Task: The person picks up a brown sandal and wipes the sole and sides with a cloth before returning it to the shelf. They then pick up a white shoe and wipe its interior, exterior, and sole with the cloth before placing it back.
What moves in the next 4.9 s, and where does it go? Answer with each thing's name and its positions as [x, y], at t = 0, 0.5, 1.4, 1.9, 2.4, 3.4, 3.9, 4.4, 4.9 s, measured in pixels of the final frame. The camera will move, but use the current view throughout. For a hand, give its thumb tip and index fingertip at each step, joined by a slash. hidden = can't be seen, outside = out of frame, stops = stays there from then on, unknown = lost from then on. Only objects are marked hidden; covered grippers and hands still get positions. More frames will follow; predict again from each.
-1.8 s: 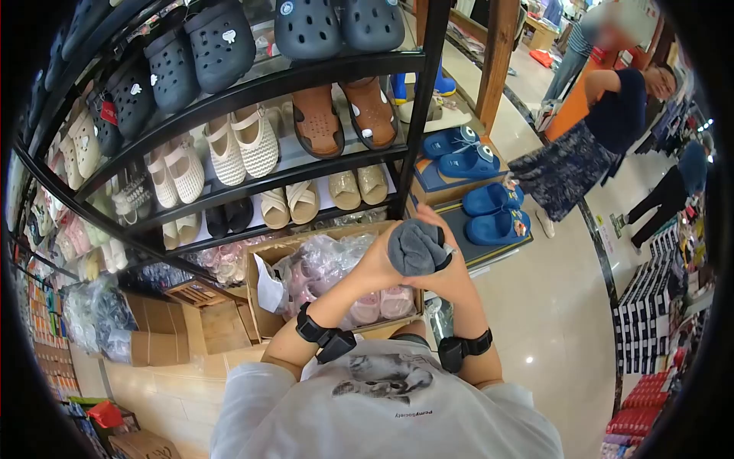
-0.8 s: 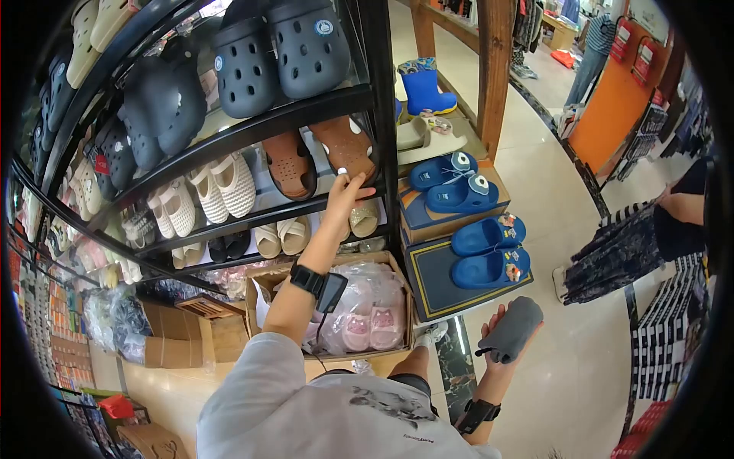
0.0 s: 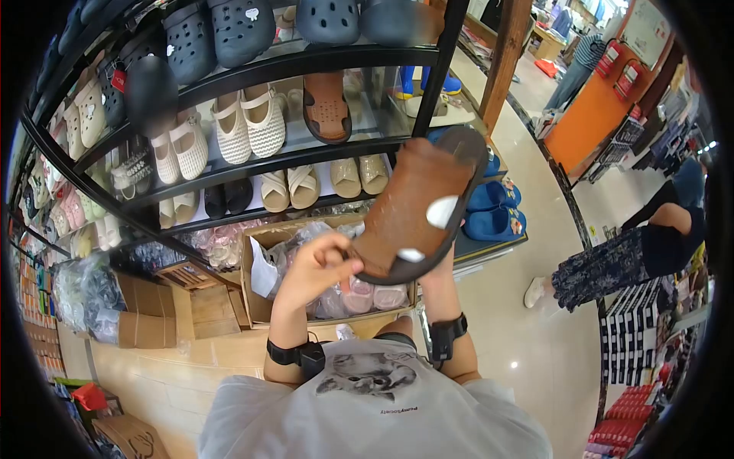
gray cloth: [471, 255] [399, 243] [365, 225] [391, 176] [352, 244] [336, 233] [409, 163] [300, 295] [301, 327]
brown sandal with black sole: [419, 207] [358, 197] [341, 200] [323, 199] [326, 198] [318, 205] [317, 214] [300, 185] hidden
left hand: [354, 270]/[354, 244] [334, 242]/[317, 190] [275, 249]/[310, 222] [275, 240]/[296, 213] [263, 265]/[282, 249] [251, 258]/[279, 243] [249, 272]/[285, 236] [249, 236]/[286, 209] unknown
right hand: [459, 216]/[422, 199] [391, 273]/[409, 207] [382, 245]/[378, 191] [412, 200]/[407, 141] [386, 264]/[354, 212] [346, 261]/[342, 185] [424, 188]/[440, 123] [333, 297]/[292, 266] [328, 336]/[285, 306]

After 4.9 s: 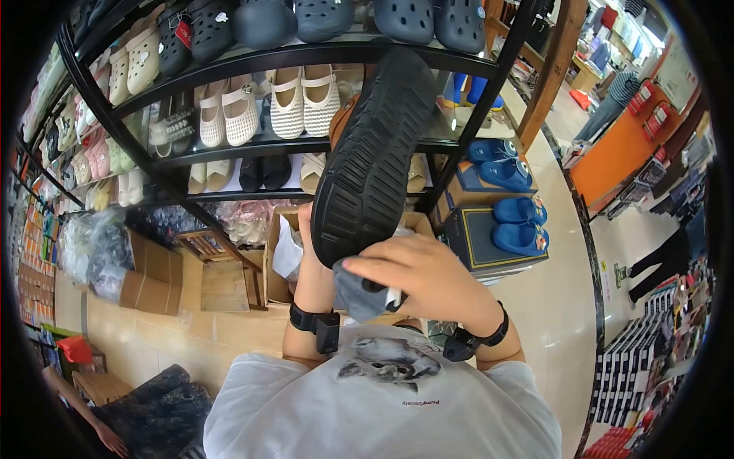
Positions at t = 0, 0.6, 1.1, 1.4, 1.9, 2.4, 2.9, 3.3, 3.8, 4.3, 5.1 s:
gray cloth: [362, 291] [427, 199] [425, 221] [458, 200] [448, 206] [480, 166] [413, 182] [441, 150] [388, 193] [428, 153] [392, 227]
brown sandal with black sole: hidden hidden [381, 167] [386, 166] [384, 171] [378, 169] [360, 162] [340, 164] [349, 162] [360, 173] [341, 164]
right hand: [383, 304]/[354, 266] [435, 234]/[445, 172] [411, 240]/[433, 179] [439, 211]/[469, 163] [429, 235]/[464, 166] [463, 195]/[510, 128] [417, 219]/[420, 151] [424, 175]/[453, 115] [395, 232]/[392, 161] [413, 169]/[441, 122] [383, 258]/[393, 192]

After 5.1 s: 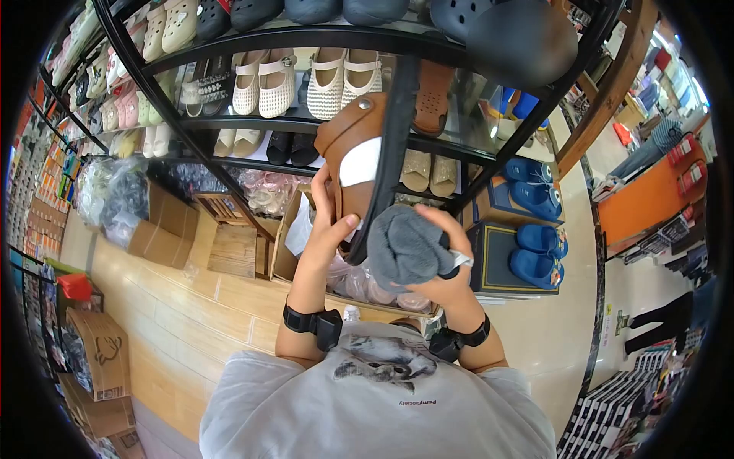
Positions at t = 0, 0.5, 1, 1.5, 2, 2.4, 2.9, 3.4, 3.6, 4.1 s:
gray cloth: [408, 247] [492, 188] [430, 263] [523, 269] [554, 254] [555, 251] [528, 264] [496, 277] [454, 275] [426, 297]
brown sandal with black sole: [369, 163] [413, 176] [404, 173] [474, 134] [489, 107] [480, 109] [481, 110] [470, 111] stops
left hand: [351, 215]/[328, 162] [375, 252]/[342, 159] [371, 227]/[349, 155] [487, 157]/[454, 117] [505, 117]/[481, 82] [492, 120]/[477, 89] [491, 126]/[476, 90] [406, 211]/[393, 190] [355, 237]/[347, 218] [318, 264]/[316, 251]
right hand: [393, 276]/[418, 210] [481, 203]/[523, 155] [430, 294]/[420, 226] [527, 278]/[525, 241] [561, 258]/[553, 234] [562, 253]/[553, 231] unknown

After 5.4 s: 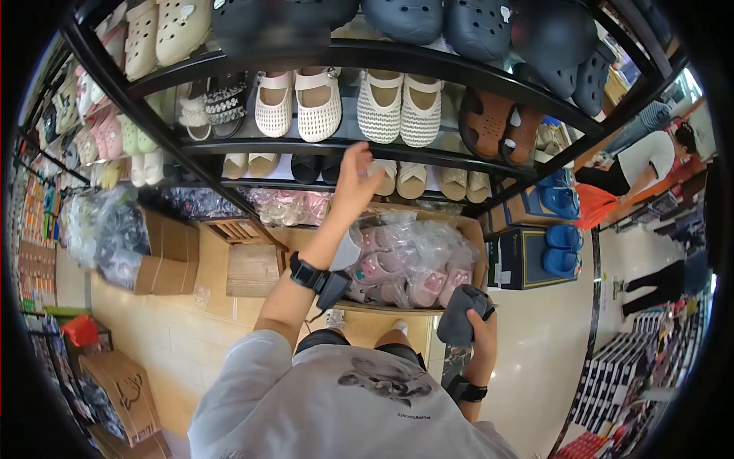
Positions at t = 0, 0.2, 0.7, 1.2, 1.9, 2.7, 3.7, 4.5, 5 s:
gray cloth: [462, 314] [457, 315] [468, 294] [475, 279] [447, 278] [568, 270] [561, 290] [497, 301] [489, 320]
white woven strap shoe: [380, 108] [379, 106] [374, 106] [378, 201] [419, 212] [419, 207] hidden [429, 264] [433, 285]
left hand: [380, 172]/[364, 147] [392, 138]/[355, 110] [392, 117]/[347, 98] [348, 236]/[322, 190] [376, 247]/[360, 191] [363, 261]/[338, 186] unknown
right hand: [469, 312]/[475, 292] [463, 312]/[469, 292] [472, 290]/[477, 271] [481, 280]/[490, 257] [471, 278]/[464, 260] [577, 270]/[596, 250] [572, 303]/[593, 272] [466, 302]/[532, 274] [472, 329]/[513, 285]

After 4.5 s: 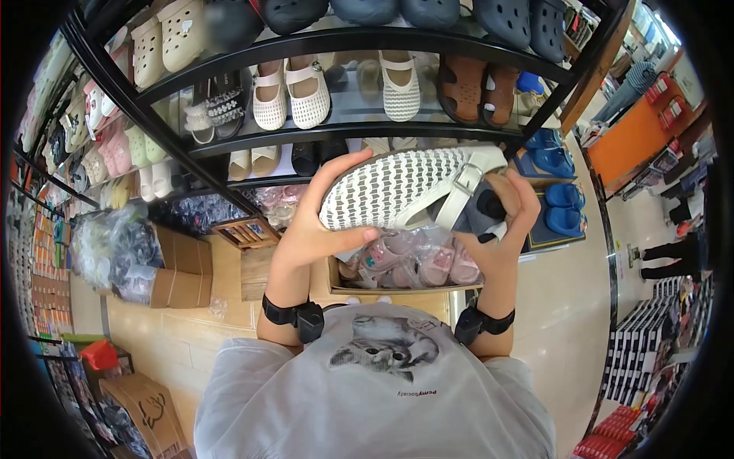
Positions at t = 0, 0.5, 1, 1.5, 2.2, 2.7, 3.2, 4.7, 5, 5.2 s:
gray cloth: [482, 211] [476, 229] [480, 231] [434, 230] [535, 236] [420, 254] [402, 252] [411, 189] [408, 159] [411, 158]
white woven strap shoe: [411, 189] [420, 205] [434, 161] [372, 151] [371, 159] [409, 158] [409, 165] [398, 156] [393, 147] [394, 149]
left hand: [376, 239]/[364, 157] [381, 247]/[372, 167] [371, 269]/[365, 154] [358, 198]/[391, 151] [339, 164]/[384, 149] [371, 169]/[397, 155] [409, 216]/[392, 154] [391, 207]/[384, 134] [393, 201]/[377, 133] [396, 201]/[373, 130]
right hand: [454, 222]/[506, 174] [464, 248]/[487, 183] [476, 226]/[497, 172] [436, 228]/[478, 175] [564, 219]/[549, 182] [430, 281]/[427, 217] [415, 271]/[412, 226] [430, 189]/[415, 171] [426, 167]/[423, 140] [425, 166]/[431, 135]

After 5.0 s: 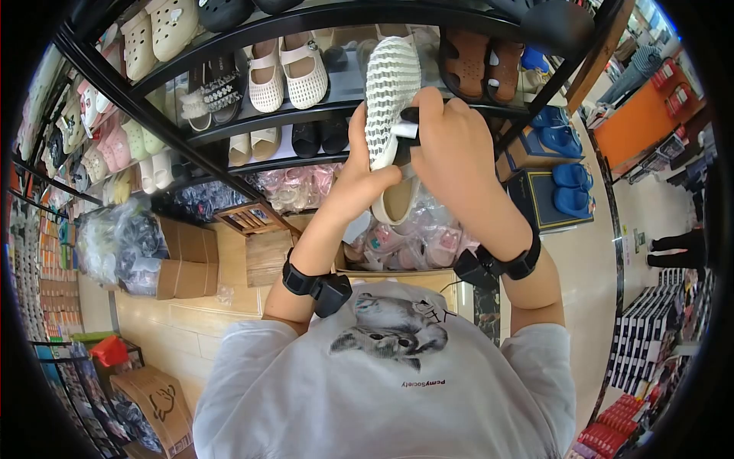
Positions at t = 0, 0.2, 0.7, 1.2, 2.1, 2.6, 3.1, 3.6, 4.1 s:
gray cloth: [407, 132] [411, 131] [538, 124] [494, 171] [434, 125] [401, 284] [446, 179] [431, 266] [427, 279]
white woven strap shoe: [391, 120] [392, 122] [397, 150] [407, 180] [384, 212] [346, 186] [366, 197] [361, 179] [374, 166]
left hand: [392, 177]/[374, 106] [396, 177]/[369, 104] [377, 188]/[374, 123] [406, 183]/[400, 146] [400, 199]/[438, 204] [358, 153]/[390, 147] [373, 178]/[410, 174] [339, 158]/[352, 152] [362, 165]/[329, 141]
right hand: [427, 140]/[423, 111] [426, 139]/[430, 106] [567, 121]/[548, 98] [532, 172]/[505, 120] [449, 159]/[451, 89] [426, 304]/[386, 249] [440, 198]/[461, 131] [436, 284]/[420, 238] [431, 289]/[416, 256]

